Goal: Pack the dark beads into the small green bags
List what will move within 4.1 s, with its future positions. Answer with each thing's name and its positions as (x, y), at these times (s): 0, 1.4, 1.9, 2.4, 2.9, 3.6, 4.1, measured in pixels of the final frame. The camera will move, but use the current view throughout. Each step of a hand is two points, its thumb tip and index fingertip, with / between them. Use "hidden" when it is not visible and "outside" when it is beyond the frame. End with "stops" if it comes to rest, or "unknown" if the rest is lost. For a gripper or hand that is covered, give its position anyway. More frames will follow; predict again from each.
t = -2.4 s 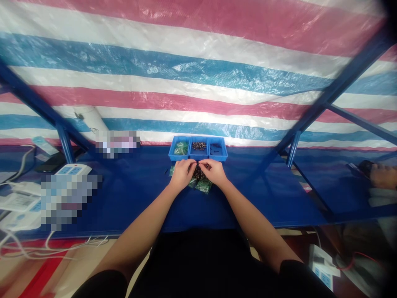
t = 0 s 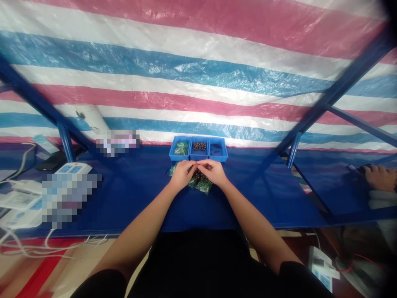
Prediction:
small dark bead: (197, 164) (203, 160) (198, 162) (213, 155) hidden hidden hidden
right hand: (199, 167)/(197, 163) (206, 166)/(202, 159) (202, 166)/(199, 163) (214, 155)/(214, 154) (218, 153)/(217, 148) (218, 176)/(216, 171) (215, 171)/(214, 171)

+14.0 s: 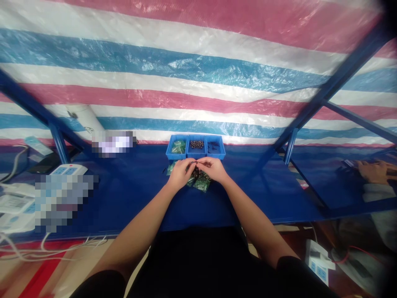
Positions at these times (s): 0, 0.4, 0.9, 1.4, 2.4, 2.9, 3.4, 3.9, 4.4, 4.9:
small dark bead: (197, 162) (195, 162) (196, 162) (196, 162) (204, 158) hidden hidden hidden hidden hidden
small dark bead: hidden hidden hidden hidden hidden (204, 168) (197, 162) stops
right hand: (198, 166)/(196, 162) (197, 166)/(196, 162) (198, 167)/(196, 162) (198, 167)/(196, 162) (206, 161)/(204, 160) (206, 168)/(205, 169) (199, 164)/(199, 164) stops

